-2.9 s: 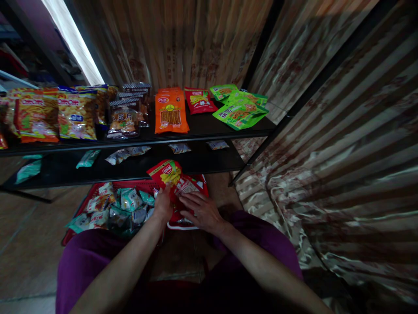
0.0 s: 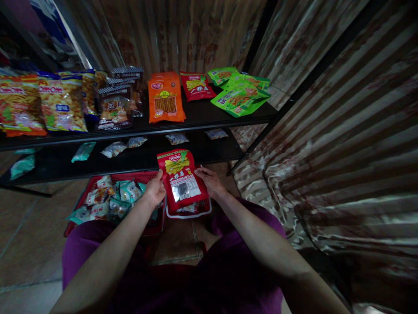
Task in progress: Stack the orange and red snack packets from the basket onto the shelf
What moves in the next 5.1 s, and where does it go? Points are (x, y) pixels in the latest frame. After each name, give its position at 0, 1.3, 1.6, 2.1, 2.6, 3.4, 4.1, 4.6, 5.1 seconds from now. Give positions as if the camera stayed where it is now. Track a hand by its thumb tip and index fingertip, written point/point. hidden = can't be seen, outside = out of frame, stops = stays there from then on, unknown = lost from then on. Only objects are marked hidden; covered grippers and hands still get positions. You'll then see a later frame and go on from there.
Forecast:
red snack packet: (181, 179) (183, 171) (188, 171) (179, 171) (181, 180) (198, 173) (216, 92) (208, 66) (203, 79)
left hand: (164, 170)/(171, 171) (181, 168)/(183, 170) (169, 175)/(167, 176) (168, 167)/(168, 169) (172, 180)/(170, 181) (182, 171)/(183, 172) (206, 82)/(207, 91) (199, 70)/(195, 61) (197, 82)/(195, 83)
right hand: (194, 171)/(196, 172) (186, 191)/(184, 171) (200, 174)/(198, 173) (198, 175)/(196, 175) (198, 187)/(197, 186) (212, 145)/(206, 150) (232, 103)/(229, 105) (223, 73)/(222, 71) (215, 85)/(214, 82)

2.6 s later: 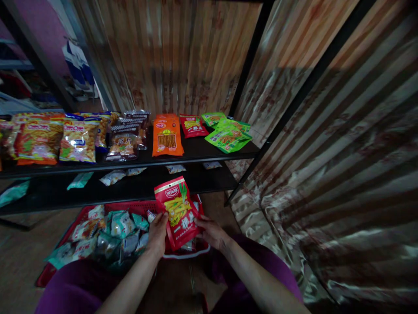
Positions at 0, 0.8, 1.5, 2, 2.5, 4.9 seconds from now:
red snack packet: (178, 212) (195, 207) (208, 138) (202, 116) (198, 123) (198, 127)
left hand: (170, 211)/(167, 213) (180, 203)/(181, 204) (201, 129)/(201, 135) (195, 118)/(192, 111) (193, 124)/(191, 124) (196, 128)/(187, 124)
right hand: (195, 220)/(194, 219) (206, 180)/(202, 184) (221, 146)/(219, 146) (213, 120)/(213, 119) (208, 127)/(206, 125) (205, 120)/(206, 121)

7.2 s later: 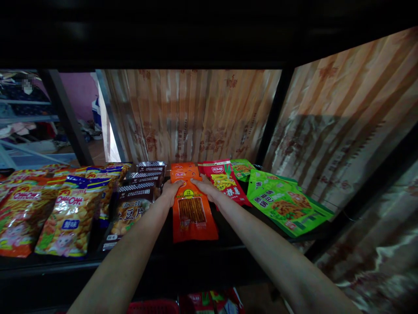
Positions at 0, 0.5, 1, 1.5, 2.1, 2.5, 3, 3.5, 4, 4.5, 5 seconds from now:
right hand: (190, 180)/(197, 174) (190, 182)/(194, 176) (190, 184)/(191, 177) (188, 184)/(189, 178) (187, 184)/(190, 178) (189, 182)/(196, 173) (197, 194)/(197, 179) (196, 220)/(197, 199) (196, 215)/(197, 197) (194, 216)/(196, 198) (195, 226)/(197, 207)

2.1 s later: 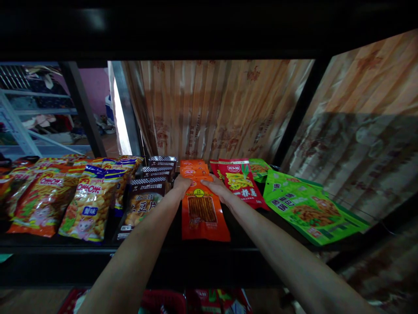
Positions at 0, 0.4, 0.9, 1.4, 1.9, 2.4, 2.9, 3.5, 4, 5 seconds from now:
stack of dark brown snack packets: (146, 197) (146, 197) (146, 197) (146, 197) (146, 197) (146, 197) (146, 197) (146, 197) (148, 196) (154, 189)
right hand: (200, 180)/(202, 175) (202, 179)/(209, 170) (212, 191)/(212, 176) (209, 217)/(210, 197) (209, 213)/(210, 195) (208, 214)/(210, 196) (209, 224)/(211, 204) (206, 224)/(205, 206) (199, 225)/(195, 204) (160, 186)/(167, 179)

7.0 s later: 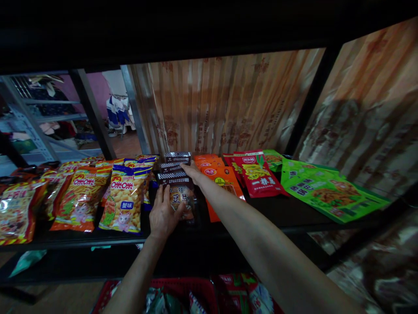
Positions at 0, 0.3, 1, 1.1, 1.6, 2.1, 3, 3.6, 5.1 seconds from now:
left hand: (181, 201)/(168, 186) (181, 200)/(168, 186) (180, 200)/(166, 185) (180, 200)/(165, 185) (179, 199)/(164, 185) (178, 200)/(164, 185) (193, 253)/(198, 232) (176, 218)/(168, 202) (208, 202)/(202, 186)

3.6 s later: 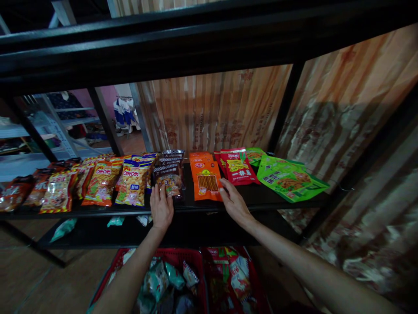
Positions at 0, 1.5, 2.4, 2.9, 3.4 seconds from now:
left hand: (170, 196)/(165, 185) (192, 184)/(189, 173) (197, 169)/(196, 168) (198, 168)/(194, 168) unknown
right hand: (220, 189)/(217, 179) (223, 173)/(223, 169) (216, 166)/(218, 164) (216, 165)/(218, 164) (216, 162)/(215, 161)

